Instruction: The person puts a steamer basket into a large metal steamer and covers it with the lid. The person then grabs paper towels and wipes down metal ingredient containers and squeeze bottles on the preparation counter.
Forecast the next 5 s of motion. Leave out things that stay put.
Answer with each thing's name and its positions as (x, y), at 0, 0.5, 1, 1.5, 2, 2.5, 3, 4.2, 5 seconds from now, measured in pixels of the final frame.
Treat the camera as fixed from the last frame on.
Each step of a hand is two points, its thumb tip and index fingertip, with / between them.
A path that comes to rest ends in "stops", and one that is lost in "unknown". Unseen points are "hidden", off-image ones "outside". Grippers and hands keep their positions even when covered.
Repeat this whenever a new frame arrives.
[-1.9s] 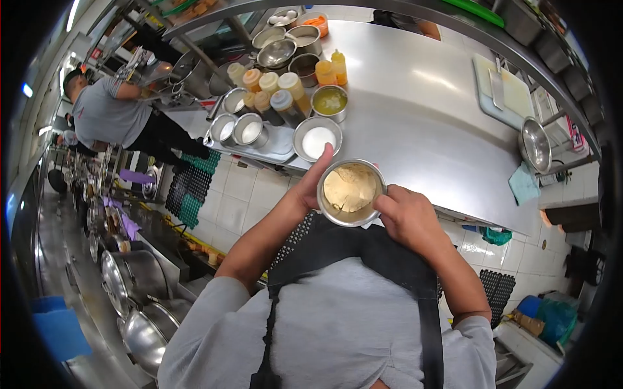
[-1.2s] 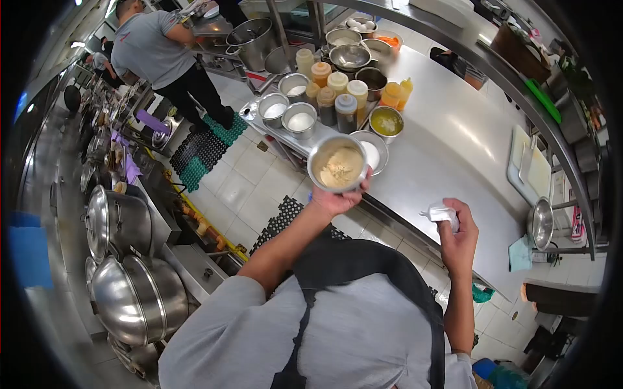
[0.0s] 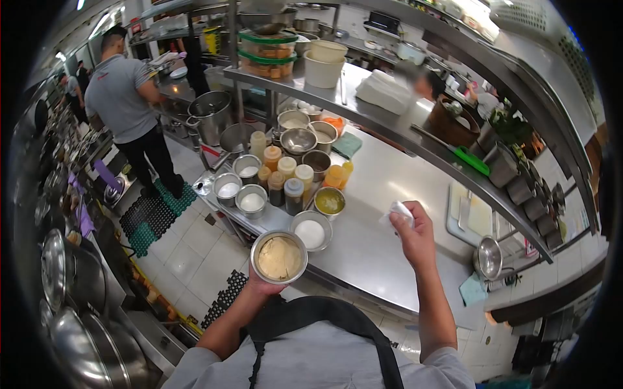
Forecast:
small steel container of beige powder: (278, 258) (239, 248) (268, 263) (293, 274) (289, 275) (286, 278) (285, 281) (294, 279) (297, 271)
folded white paper towel: (399, 214) (323, 188) (293, 296) (299, 299) (296, 298) (294, 303) (293, 305) (309, 303) (318, 292)
left hand: (260, 242)/(289, 238) (215, 235)/(240, 220) (239, 244)/(267, 241) (275, 246)/(304, 254) (270, 249)/(299, 255) (268, 253)/(298, 260) (265, 254)/(296, 262) (272, 253)/(298, 262) (275, 248)/(294, 257)
right hand: (391, 215)/(397, 218) (311, 190)/(322, 190) (304, 301)/(277, 272) (315, 298)/(292, 285) (313, 297)/(291, 286) (310, 299)/(284, 299) (307, 303)/(286, 294) (318, 306)/(319, 290) (313, 300)/(311, 275)

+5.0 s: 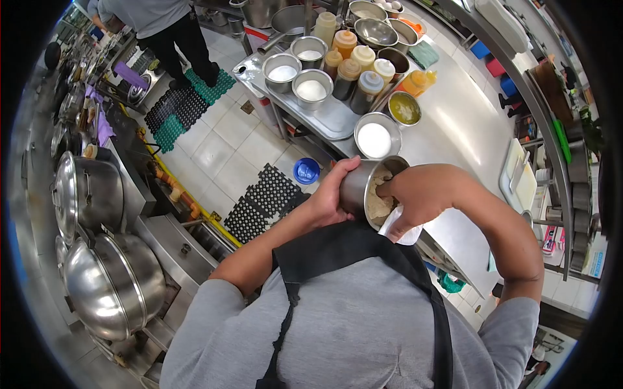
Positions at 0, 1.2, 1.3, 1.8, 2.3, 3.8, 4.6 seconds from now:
folded white paper towel: (401, 228) (397, 225) (395, 229) (389, 224) (387, 230) (378, 240) (391, 222)
right hand: (396, 238)/(393, 201) (389, 232)/(397, 189) (387, 235)/(392, 193) (379, 233)/(387, 188) (377, 238)/(385, 195) (364, 267)/(371, 218) (374, 243)/(383, 199)

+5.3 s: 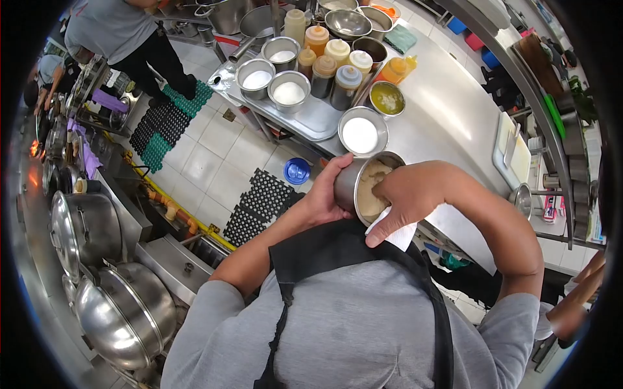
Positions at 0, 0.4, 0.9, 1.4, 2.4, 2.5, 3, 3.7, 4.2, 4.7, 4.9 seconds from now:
small steel container of beige powder: (370, 187) (368, 184) (368, 183) (333, 146) (385, 181) (391, 185) (406, 173) (446, 201) (436, 209) (456, 197) (460, 210)
folded white paper towel: (392, 230) (390, 228) (389, 226) (374, 186) (416, 251) (419, 260) (441, 265) (491, 229) hidden hidden hidden
left hand: (345, 153)/(376, 169) (344, 152)/(377, 165) (342, 152)/(373, 164) (312, 135)/(348, 136) (363, 144)/(393, 155) (377, 145)/(402, 156) (399, 151)/(419, 165) (447, 168)/(456, 184) (435, 180)/(438, 197) (461, 171)/(466, 190) (468, 192)/(469, 209)
right hand: (373, 244)/(395, 208) (367, 240)/(378, 213) (371, 239)/(383, 196) (370, 199)/(368, 160) (417, 256)/(419, 252) (416, 264)/(417, 261) (439, 267)/(439, 263) (487, 250)/(496, 236) (446, 254)/(449, 243) (448, 238)/(448, 233) (449, 253)/(451, 248)

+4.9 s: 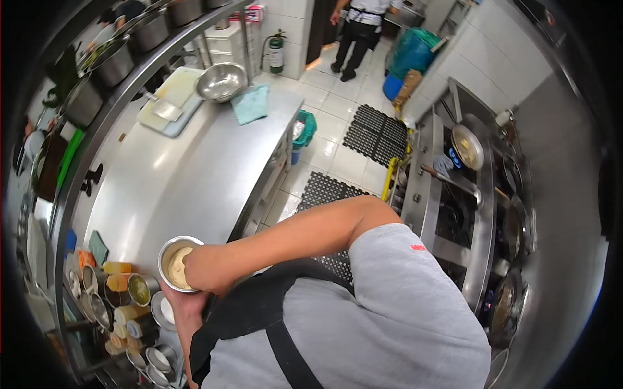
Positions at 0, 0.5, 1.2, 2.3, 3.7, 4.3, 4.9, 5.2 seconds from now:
small steel container of beige powder: (182, 264) (184, 236) (171, 270) (156, 303) (161, 314) (177, 306) (153, 312) (143, 315)
left hand: (162, 264)/(180, 248) (150, 242)/(182, 221) (144, 277)/(161, 254) (139, 311)/(148, 289) (141, 323)/(146, 303) (153, 313)/(170, 295) (132, 323)/(143, 302) (135, 327)/(137, 302)
right hand: (216, 285)/(211, 281) (219, 263)/(216, 258) (198, 289)/(193, 288) (179, 321)/(176, 316) (186, 331)/(181, 331) (195, 332)/(191, 327) (174, 332)/(171, 328) (162, 339)/(161, 333)

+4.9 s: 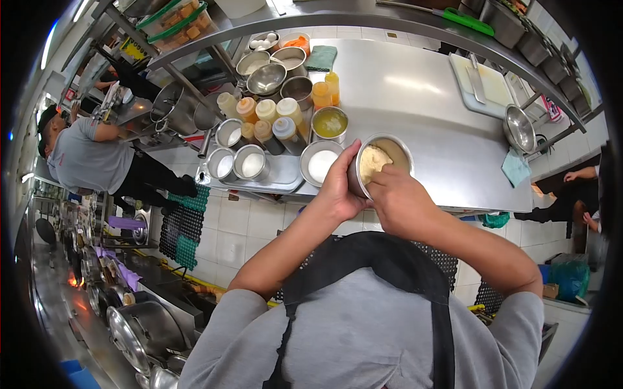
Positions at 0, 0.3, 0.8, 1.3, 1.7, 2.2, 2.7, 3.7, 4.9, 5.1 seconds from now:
small steel container of beige powder: (381, 167) (381, 159) (382, 169) (373, 173) (343, 162) (344, 183) (394, 202) (491, 210) (452, 216) (422, 219)
folded white paper towel: hidden hidden hidden hidden hidden hidden hidden (516, 213) (477, 275) hidden
left hand: (349, 140)/(382, 150) (348, 146)/(381, 143) (356, 155)/(369, 150) (347, 147)/(367, 153) (327, 165)/(326, 143) (328, 177)/(336, 158) (384, 190)/(385, 183) (489, 194)/(488, 195) (440, 212)/(440, 205) (412, 220)/(406, 210)
right hand: (377, 203)/(379, 198) (363, 191)/(369, 187) (365, 198)/(371, 196) (364, 206)/(368, 200) (332, 183)/(344, 187) (329, 205)/(340, 205) (394, 229)/(393, 226) (520, 220)/(515, 217) (490, 254)/(488, 255) (477, 267)/(474, 267)

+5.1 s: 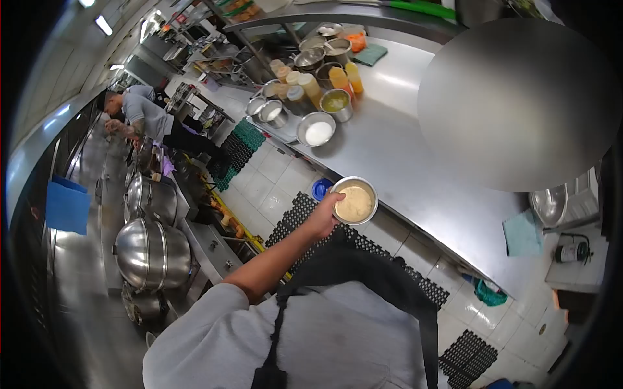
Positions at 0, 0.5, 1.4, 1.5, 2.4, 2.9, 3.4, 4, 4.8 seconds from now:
small steel container of beige powder: (352, 200) (355, 173) (359, 162) stops
white paper towel: hidden hidden hidden hidden outside outside (273, 114) (296, 114) (292, 107)
left hand: (341, 195)/(348, 189) (343, 168)/(345, 164) (247, 230)/(248, 233) (247, 227)/(248, 231) (238, 207)/(241, 212) (240, 192)/(242, 194) (237, 187)/(241, 191) (268, 95)/(269, 80) (273, 86)/(269, 69)
right hand: (431, 323)/(428, 322) (432, 289)/(434, 286) (343, 82)/(345, 59) (313, 46)/(311, 23) outside outside (273, 122)/(276, 118) (288, 126)/(292, 121) (283, 112)/(288, 110)

